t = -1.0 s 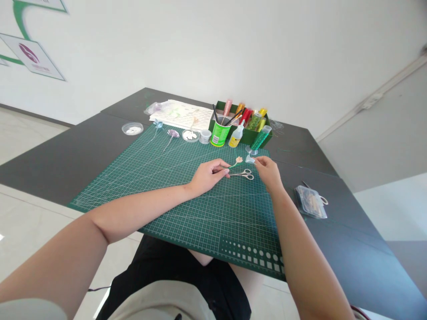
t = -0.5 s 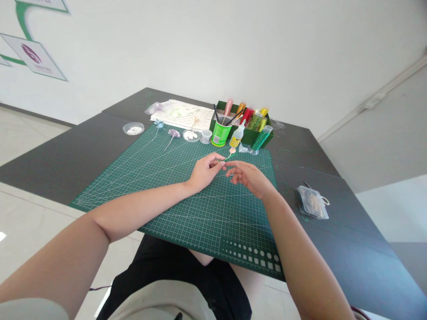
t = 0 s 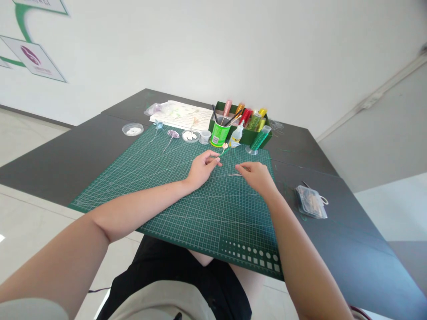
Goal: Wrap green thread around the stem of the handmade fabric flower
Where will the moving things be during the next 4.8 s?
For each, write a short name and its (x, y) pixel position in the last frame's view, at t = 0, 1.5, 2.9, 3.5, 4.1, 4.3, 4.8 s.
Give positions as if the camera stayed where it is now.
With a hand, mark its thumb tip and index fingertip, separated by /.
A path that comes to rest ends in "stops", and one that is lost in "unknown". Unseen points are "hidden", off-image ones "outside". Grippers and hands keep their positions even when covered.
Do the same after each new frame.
right hand: (234, 166)/(237, 171) (227, 165)/(221, 169) (252, 154)/(249, 146) (229, 166)/(227, 162) (227, 168)/(226, 171) (227, 173)/(228, 176) (227, 181)/(226, 183)

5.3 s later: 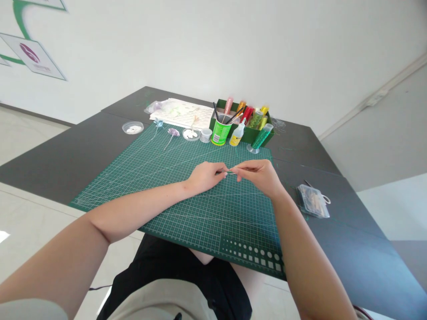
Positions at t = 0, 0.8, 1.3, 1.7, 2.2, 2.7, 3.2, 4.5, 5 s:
fabric flower with peach bud, blue petals and green stem: (232, 172) (242, 182) (244, 186) (245, 189) (244, 191) (244, 188) (245, 184) (234, 157) (235, 158)
left hand: (226, 174)/(228, 176) (229, 184)/(234, 185) (230, 186)/(232, 186) (231, 187)/(232, 186) (232, 187)/(234, 186) (232, 184)/(234, 184) (234, 182)/(237, 179) (229, 165)/(230, 164) (230, 165)/(232, 163)
right hand: (232, 170)/(230, 175) (234, 170)/(232, 172) (236, 169)/(235, 173) (238, 169)/(235, 172) (237, 171)/(233, 174) (237, 171)/(234, 175) (236, 172)/(238, 178) (242, 163)/(236, 154) (224, 162)/(227, 163)

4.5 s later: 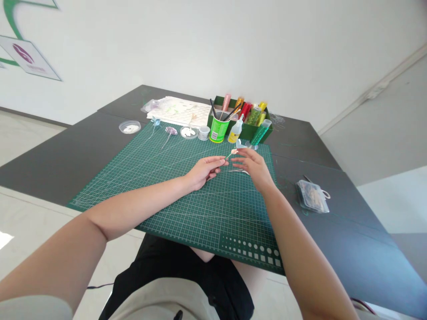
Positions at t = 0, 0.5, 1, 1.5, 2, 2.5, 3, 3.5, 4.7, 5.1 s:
fabric flower with peach bud, blue petals and green stem: (232, 154) (233, 154) (231, 153) (229, 154) (230, 152) (241, 179) (245, 185) (244, 187) (227, 144) (226, 144)
left hand: (227, 162)/(228, 161) (228, 162)/(230, 160) (226, 163)/(224, 162) (225, 164)/(225, 162) (223, 162)/(223, 161) (227, 180)/(231, 181) (229, 185)/(233, 185) (230, 188)/(234, 189) (220, 155)/(222, 152) (220, 155)/(221, 154)
right hand: (240, 160)/(234, 150) (222, 159)/(225, 160) (225, 159)/(227, 160) (227, 159)/(226, 162) (225, 170)/(225, 174) (244, 157)/(237, 158) (242, 156)/(237, 156) (239, 158)/(234, 159) (231, 176)/(229, 178) (246, 154)/(243, 159)

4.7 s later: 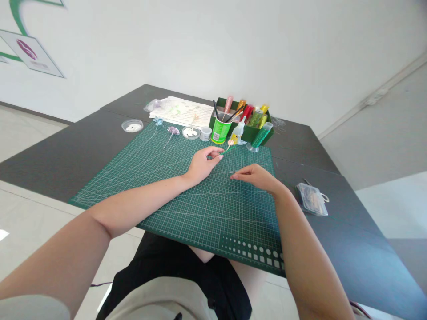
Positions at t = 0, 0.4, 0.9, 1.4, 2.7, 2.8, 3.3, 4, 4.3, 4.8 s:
fabric flower with peach bud, blue petals and green stem: (229, 146) (228, 146) (232, 152) (230, 152) (238, 153) (234, 155) (233, 154) (230, 151) (233, 168) (243, 190)
left hand: (222, 156)/(224, 153) (222, 156)/(223, 155) (226, 162)/(227, 160) (226, 163)/(224, 158) (222, 155)/(227, 161) (223, 157)/(229, 161) (230, 159)/(232, 171) (223, 160)/(225, 162) (228, 171)/(228, 174) (231, 187)/(233, 188)
right hand: (232, 177)/(230, 179) (248, 155)/(244, 161) (236, 156)/(231, 158) (225, 159)/(226, 163) (238, 159)/(237, 162) (235, 161)/(234, 165) (228, 161)/(227, 165) (231, 165)/(228, 168) (235, 167)/(231, 170) (242, 157)/(238, 157)

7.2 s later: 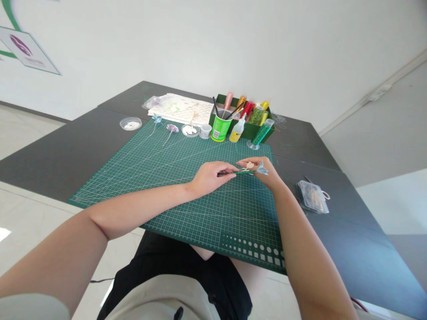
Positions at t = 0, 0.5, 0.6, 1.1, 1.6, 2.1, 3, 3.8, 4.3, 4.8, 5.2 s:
fabric flower with peach bud, blue petals and green stem: (247, 170) (233, 153) (231, 152) (231, 155) (230, 155) (241, 174) (245, 188) (243, 167) (228, 148) (235, 161) (221, 150)
left hand: (235, 175)/(238, 172) (226, 163)/(227, 160) (224, 162)/(225, 159) (225, 164)/(225, 161) (222, 163)/(223, 162) (231, 181)/(231, 181) (232, 190)/(232, 190) (231, 171)/(230, 171) (220, 156)/(222, 153) (223, 164)/(228, 162) (213, 154)/(216, 154)
right hand: (238, 164)/(236, 166) (244, 158)/(241, 164) (247, 156)/(247, 162) (235, 161)/(228, 162) (228, 167)/(225, 169) (240, 162)/(234, 164) (240, 161)/(235, 163) (236, 164)/(234, 167) (224, 166)/(223, 169) (236, 158)/(237, 164) (225, 164)/(219, 158)

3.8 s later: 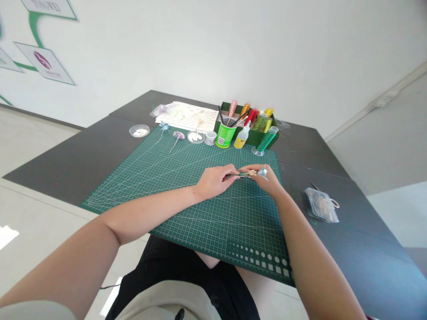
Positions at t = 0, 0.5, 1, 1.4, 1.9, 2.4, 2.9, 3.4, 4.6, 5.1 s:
fabric flower with peach bud, blue petals and green stem: (249, 174) (233, 155) (240, 168) (226, 157) (227, 166) (227, 177) (228, 188) (229, 186) (230, 177) (231, 173)
left hand: (236, 178)/(236, 178) (226, 162)/(227, 160) (229, 171)/(234, 169) (218, 161)/(221, 160) (218, 168)/(220, 170) (218, 178)/(221, 178) (217, 187)/(218, 187) (219, 183)/(219, 184) (218, 175)/(220, 173) (220, 171)/(224, 169)
right hand: (241, 170)/(239, 173) (230, 173)/(228, 176) (241, 165)/(242, 171) (230, 171)/(225, 164) (224, 178)/(218, 172) (225, 181)/(217, 177) (230, 163)/(223, 165) (229, 168)/(224, 167) stops

